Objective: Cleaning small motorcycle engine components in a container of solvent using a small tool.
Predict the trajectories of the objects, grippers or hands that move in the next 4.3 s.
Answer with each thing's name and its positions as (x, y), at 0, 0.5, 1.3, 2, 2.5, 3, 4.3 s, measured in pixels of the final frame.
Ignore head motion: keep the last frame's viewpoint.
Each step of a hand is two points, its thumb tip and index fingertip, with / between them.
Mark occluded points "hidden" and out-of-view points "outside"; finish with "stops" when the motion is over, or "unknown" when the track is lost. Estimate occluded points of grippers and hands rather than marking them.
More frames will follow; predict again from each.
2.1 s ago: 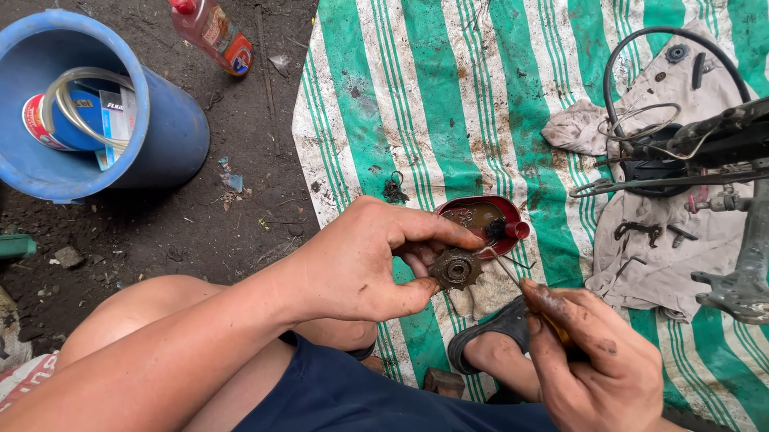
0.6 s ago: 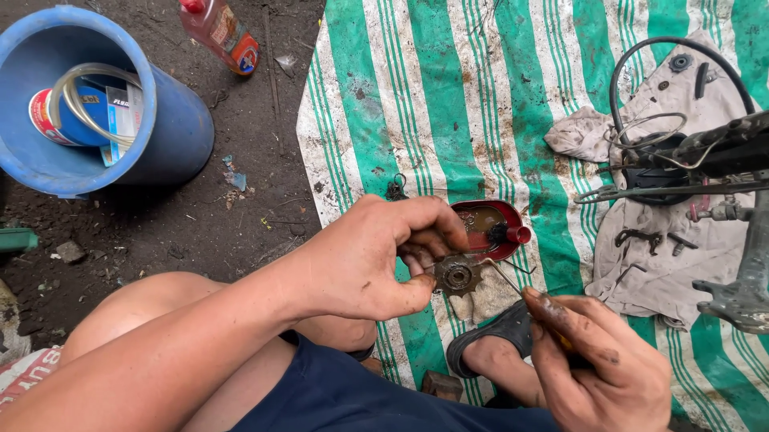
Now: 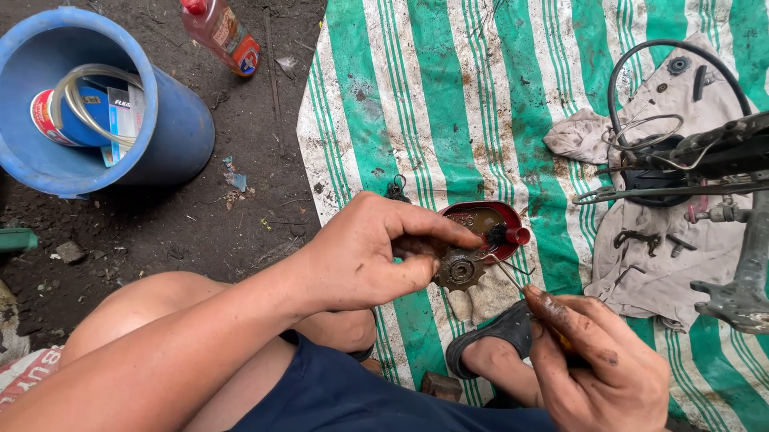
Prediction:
yellow-handled hook pick: (541, 312) (539, 308) (535, 256) (509, 248) (517, 237) (506, 242) (506, 242)
left hand: (427, 258)/(476, 244) (424, 261)/(473, 250) (475, 227)/(472, 225) (478, 219)/(486, 213) (484, 216)/(482, 218) (481, 214)/(486, 215) (471, 230)/(472, 218)
right hand: (536, 315)/(535, 295) (536, 314)/(524, 294) (529, 266)/(524, 253) (495, 257)/(500, 247) (507, 246)/(518, 242) (507, 244)/(519, 227) (501, 235)/(510, 225)

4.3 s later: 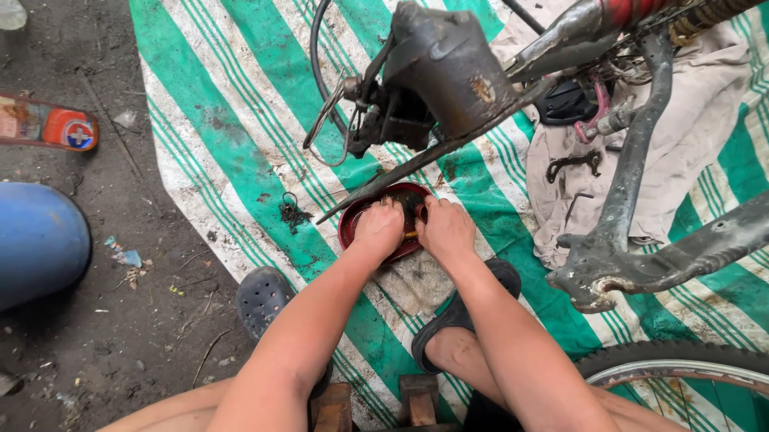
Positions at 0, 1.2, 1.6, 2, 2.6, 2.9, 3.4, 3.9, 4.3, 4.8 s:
small toothed pulley wheel: hidden (387, 226) (384, 221) (381, 224) (380, 223) (380, 227) (383, 223) (378, 219) (377, 219) (371, 217)
red-handled brush with black bristles: (417, 210) (408, 227) (405, 220) (417, 211) (406, 223) (404, 225) (411, 217) (405, 222) (398, 223) (418, 202)
left hand: (396, 224)/(393, 211) (390, 234)/(391, 206) (385, 234)/(384, 206) (382, 239)/(384, 210) (381, 231)/(382, 209) (382, 237)/(385, 213) (381, 232)/(383, 209) (373, 230)/(376, 204) (377, 225)/(379, 198) (384, 226)/(382, 204)
right hand: (419, 224)/(428, 208) (410, 237)/(414, 219) (411, 229)/(413, 212) (421, 219)/(428, 207) (410, 231)/(416, 218) (411, 232)/(414, 219) (414, 225)/(418, 214) (407, 231)/(413, 218) (399, 232)/(408, 222) (414, 211)/(425, 199)

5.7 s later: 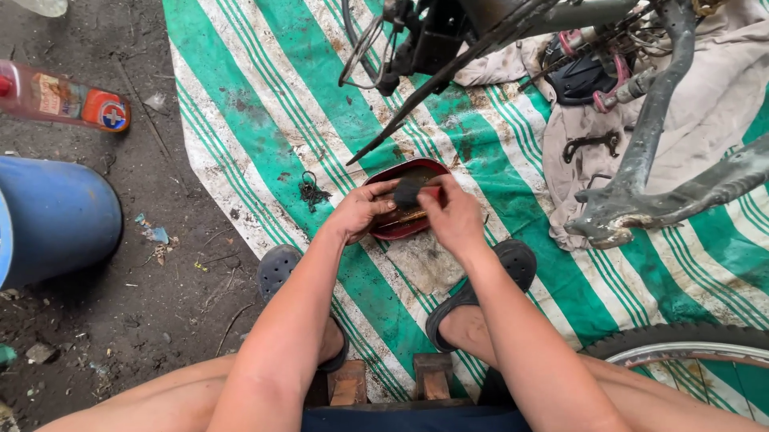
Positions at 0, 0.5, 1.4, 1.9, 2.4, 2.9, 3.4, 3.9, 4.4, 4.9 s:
red-handled brush with black bristles: (418, 193) (439, 189) (416, 191) (430, 194) (434, 193) (434, 179) (424, 190) (429, 182) (420, 186) (432, 177)
left hand: (398, 204)/(400, 180) (393, 208)/(399, 182) (394, 198)/(396, 173) (390, 198)/(394, 177) (407, 191)/(409, 180) (390, 196)/(396, 174) (396, 196)/(397, 171) (397, 199)/(400, 176) (393, 203)/(395, 182) (386, 200)/(390, 176)
right hand: (417, 200)/(422, 188) (441, 190)/(452, 186) (419, 195)/(425, 185) (433, 194)/(436, 186) (439, 192)/(441, 185) (430, 183)/(441, 176) (429, 190)/(432, 181) (431, 191)/(438, 180) (420, 193)/(429, 180) (427, 181)/(440, 174)

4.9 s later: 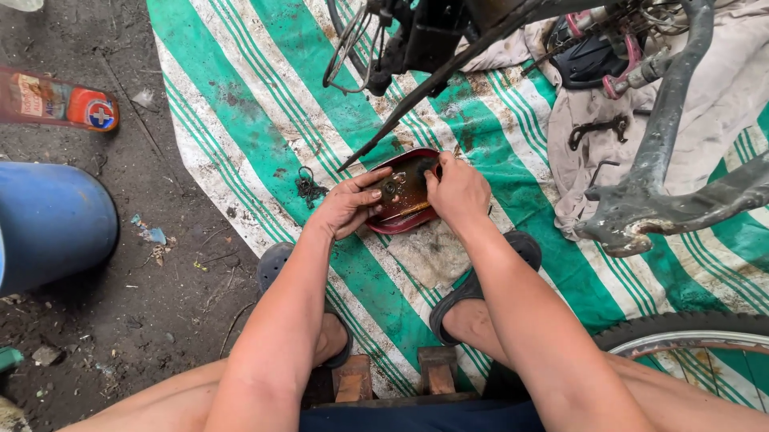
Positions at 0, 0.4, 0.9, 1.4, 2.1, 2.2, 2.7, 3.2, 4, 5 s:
red-handled brush with black bristles: (433, 172) (420, 186) (426, 179) (430, 177) (432, 179) (433, 174) (427, 184) (428, 177) (428, 183) (433, 173)
left hand: (385, 197)/(389, 172) (393, 193)/(395, 173) (397, 194)/(399, 174) (396, 193)/(398, 174) (397, 194)/(397, 177) (396, 190)/(397, 172) (393, 184)/(393, 165) (390, 191)/(390, 169) stops
right hand: (427, 176)/(441, 168) (422, 188)/(429, 178) (426, 181)/(435, 172) (432, 178)/(442, 171) (430, 184)/(440, 177) (433, 180)/(443, 172) (426, 191)/(435, 182) (424, 189)/(438, 183) (430, 187)/(438, 175) (429, 180)/(442, 171)

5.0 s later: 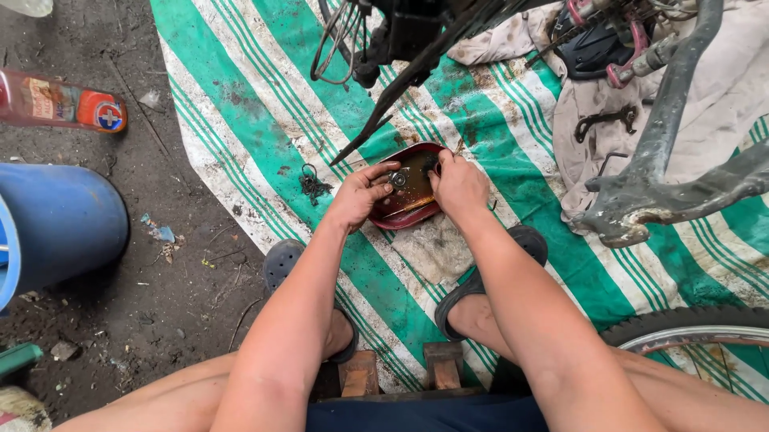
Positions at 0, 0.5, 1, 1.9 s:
red-handled brush with black bristles: (435, 168) (421, 184) (414, 177) (440, 173)
right hand: (431, 175)/(444, 165) (421, 192)/(433, 179) (414, 188)/(427, 175) (442, 187)/(442, 163)

